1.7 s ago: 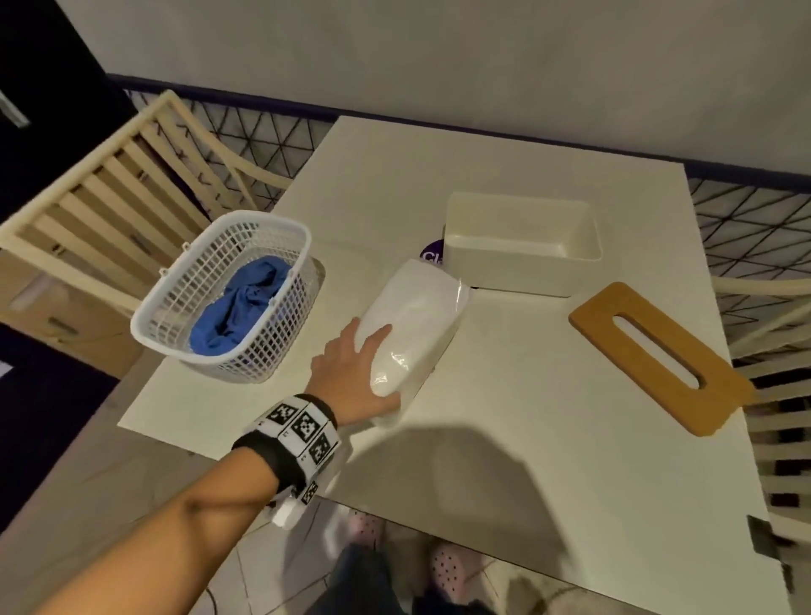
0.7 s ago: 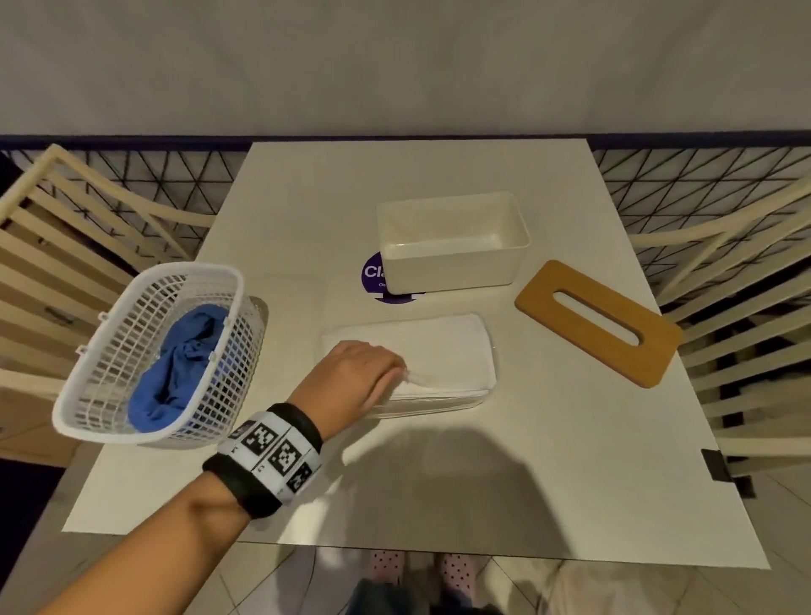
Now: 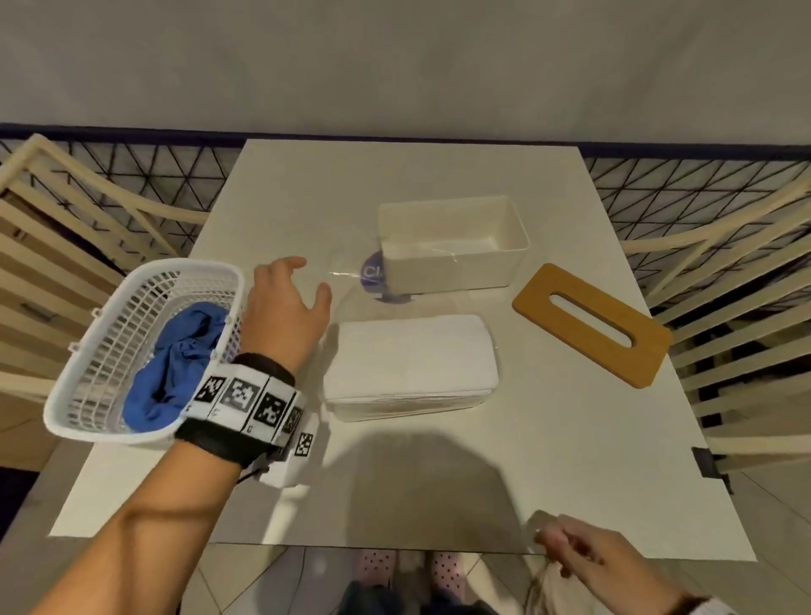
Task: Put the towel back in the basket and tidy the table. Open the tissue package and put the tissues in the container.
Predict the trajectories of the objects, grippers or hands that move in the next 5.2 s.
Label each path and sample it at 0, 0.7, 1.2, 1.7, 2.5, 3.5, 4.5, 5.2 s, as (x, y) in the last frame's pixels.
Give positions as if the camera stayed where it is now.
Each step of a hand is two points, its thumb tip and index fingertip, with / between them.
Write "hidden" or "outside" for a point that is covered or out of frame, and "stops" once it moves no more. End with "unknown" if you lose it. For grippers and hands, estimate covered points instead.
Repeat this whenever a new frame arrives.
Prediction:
clear plastic tissue wrapper: (408, 340) (398, 342) (426, 387) (432, 386) (407, 407) stops
thick stack of white tissues: (411, 360) (402, 356) (392, 386) (391, 388) (400, 384) stops

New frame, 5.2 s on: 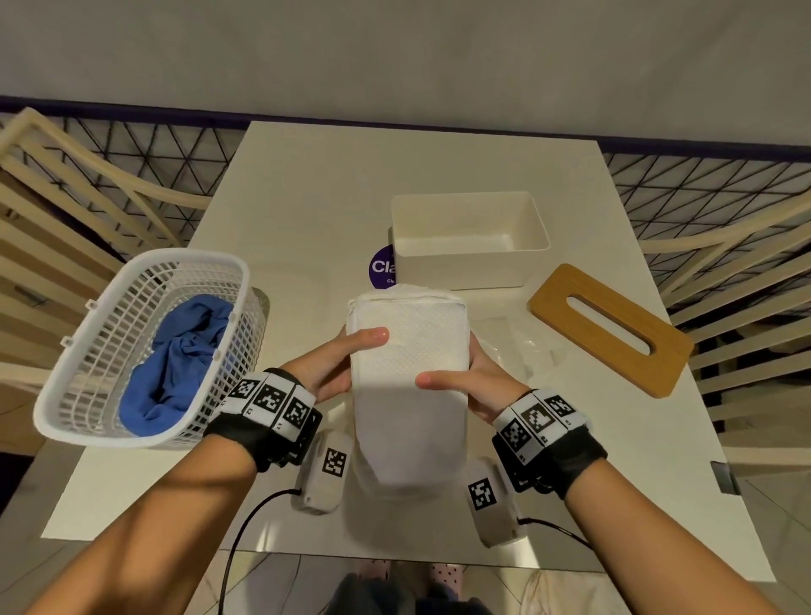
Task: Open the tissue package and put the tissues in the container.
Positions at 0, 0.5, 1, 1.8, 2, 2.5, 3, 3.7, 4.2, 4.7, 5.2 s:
thick stack of white tissues: (409, 384) (413, 386) (401, 403) (389, 242) (402, 262) (432, 282) (489, 181) (468, 224) (463, 248) stops
left hand: (395, 342)/(401, 315) (416, 338)/(386, 290) (422, 367)/(433, 343) (312, 184)/(316, 209) (328, 235)/(339, 246) (370, 272)/(380, 276) (429, 180)/(443, 188) (439, 213)/(402, 225) (435, 247)/(411, 254) (425, 215)/(411, 227) (440, 239)/(436, 257)
right hand: (414, 385)/(431, 328) (403, 368)/(409, 323) (380, 387)/(408, 314) (576, 218)/(461, 226) (504, 209)/(459, 226) (487, 252)/(493, 265) (540, 135)/(546, 152) (511, 196)/(521, 207) (497, 234)/(518, 217) (506, 218)/(493, 212) (491, 247)/(480, 241)

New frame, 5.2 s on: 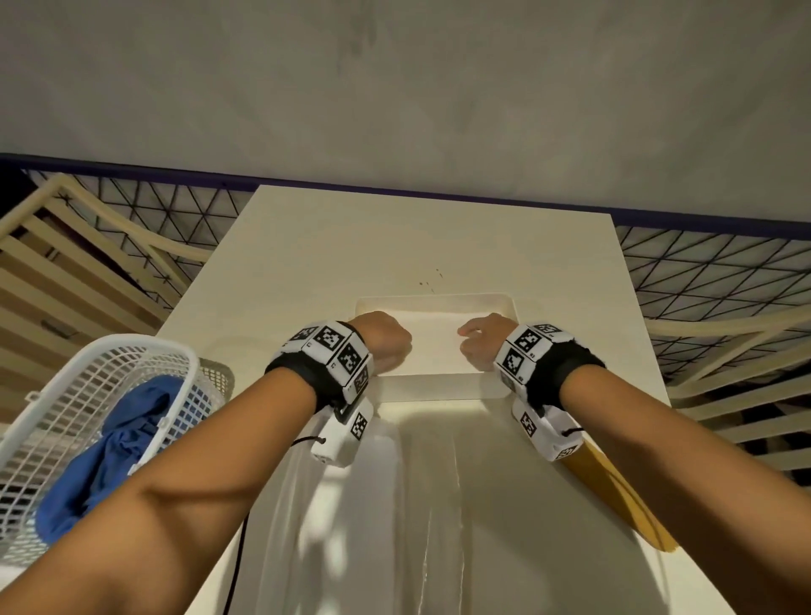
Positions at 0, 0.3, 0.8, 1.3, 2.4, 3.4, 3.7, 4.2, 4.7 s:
thin stack of white tissues: (348, 526) (348, 526) (348, 526) (367, 527) (360, 511) (382, 325) (436, 303) (435, 336) (432, 343)
left hand: (406, 338)/(403, 354) (365, 366)/(379, 376) (313, 500)/(309, 515) (323, 507)/(334, 512) (327, 488)/(342, 444) (288, 326)/(297, 334) (358, 307)/(365, 318) (375, 336)/(366, 341) (384, 313)/(374, 307)
right hand: (467, 344)/(460, 333) (458, 332)/(448, 327) (335, 516)/(340, 506) (371, 519)/(394, 502) (341, 497)/(346, 476) (423, 376)/(408, 374) (477, 312)/(478, 305) (479, 325)/(489, 307) (489, 321)/(483, 291)

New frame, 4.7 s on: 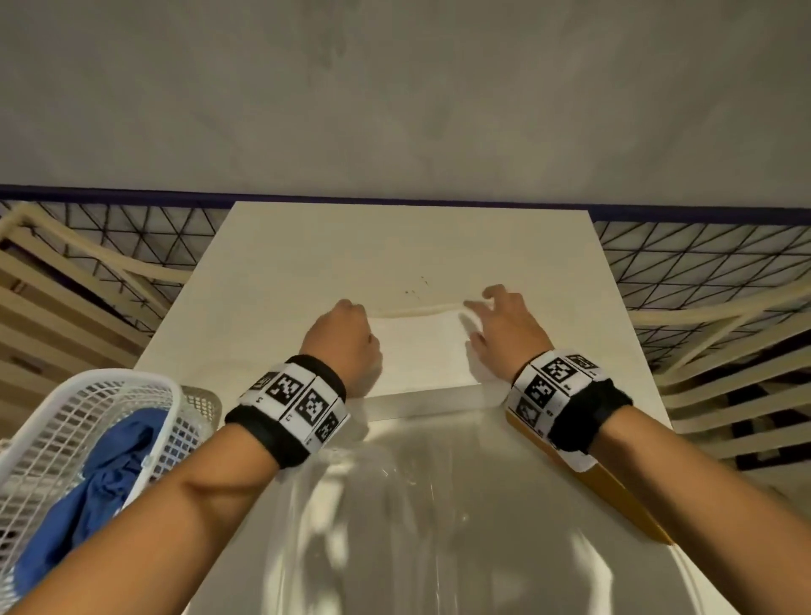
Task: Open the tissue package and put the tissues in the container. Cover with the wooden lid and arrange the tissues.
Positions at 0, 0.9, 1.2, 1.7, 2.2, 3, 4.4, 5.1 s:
white rectangular container: (424, 365) (425, 370) (424, 364) (418, 362) (412, 391) (413, 400) (430, 398) (448, 402)
slotted wooden lid: (602, 479) (602, 448) (603, 444) (493, 331) (409, 348) (413, 354) (431, 352) (418, 350)
left hand: (371, 329)/(360, 323) (380, 410)/(355, 350) (376, 396)/(348, 339) (360, 392)/(348, 337) (359, 398)/(346, 347) (355, 395)/(347, 343) (431, 369)/(379, 309) (429, 347)/(397, 367)
right hand: (477, 328)/(469, 299) (557, 449)/(561, 420) (568, 470)/(572, 433) (486, 371)/(476, 317) (409, 382)/(402, 353) (404, 391)/(395, 351) (481, 331)/(487, 304) (478, 340)/(490, 339)

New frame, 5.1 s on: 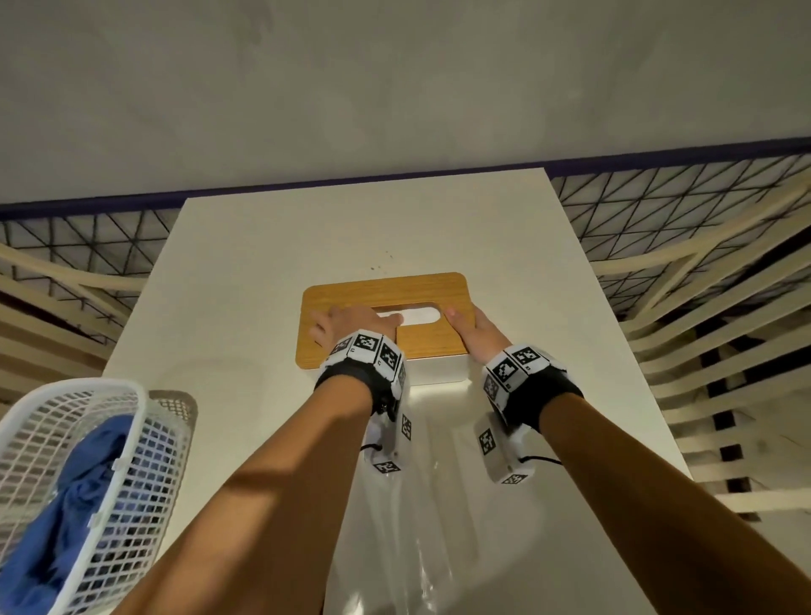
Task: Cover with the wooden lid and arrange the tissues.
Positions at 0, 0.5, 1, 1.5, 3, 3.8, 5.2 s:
white rectangular container: (421, 366) (418, 367) (410, 372) (406, 373) (371, 380) stops
left hand: (397, 317)/(368, 341) (387, 310)/(379, 332) (387, 305)/(380, 327) (391, 298)/(381, 320) (347, 314)/(349, 326) (372, 323)/(368, 319) (362, 321)/(366, 326)
right hand: (443, 303)/(457, 302) (446, 305)/(462, 302) (447, 306)/(464, 300) (447, 308)/(463, 302) (422, 307)/(408, 317) (391, 304)/(389, 315) (383, 317)/(381, 317)

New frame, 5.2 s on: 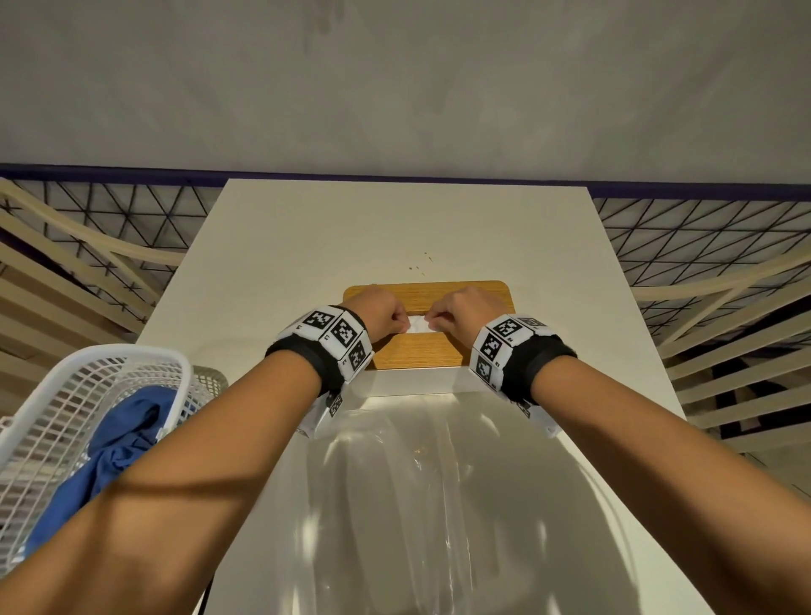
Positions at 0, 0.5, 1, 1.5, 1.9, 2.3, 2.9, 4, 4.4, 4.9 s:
left hand: (408, 319)/(409, 324) (401, 300)/(408, 300) (408, 318)/(402, 313) (398, 319)/(402, 318) (396, 311)/(401, 313) (388, 320)/(395, 314) (409, 333)/(399, 332) (413, 326)/(413, 326) (405, 319)/(411, 315) (425, 326)/(428, 319)
right hand: (430, 317)/(425, 317) (404, 326)/(423, 318) (421, 321)/(422, 319) (421, 314)/(421, 316) (414, 324)/(419, 326) (424, 312)/(422, 324) (419, 336)/(418, 329) (431, 324)/(438, 331) (429, 326)/(445, 335) (439, 329)/(441, 335)

